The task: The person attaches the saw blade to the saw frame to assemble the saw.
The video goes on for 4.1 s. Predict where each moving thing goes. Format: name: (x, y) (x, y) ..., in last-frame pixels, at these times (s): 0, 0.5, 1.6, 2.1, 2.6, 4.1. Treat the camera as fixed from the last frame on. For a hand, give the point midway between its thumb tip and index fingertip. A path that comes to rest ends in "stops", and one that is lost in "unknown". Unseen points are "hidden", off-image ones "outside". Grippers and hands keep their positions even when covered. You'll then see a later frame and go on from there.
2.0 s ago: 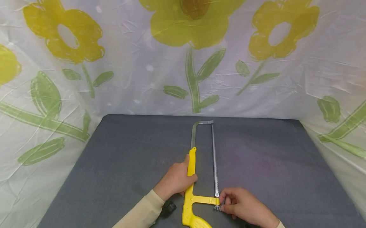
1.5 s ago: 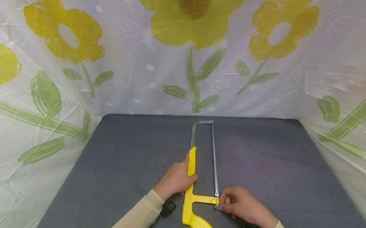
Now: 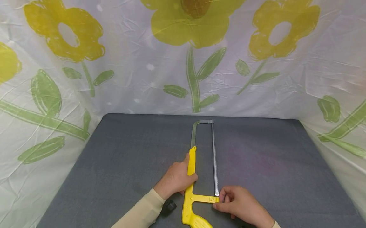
left hand: (188, 164) (188, 164) (188, 164) (188, 164) (182, 164) (157, 137)
right hand: (213, 204) (214, 205) (215, 205) (216, 205) (227, 183) (241, 148)

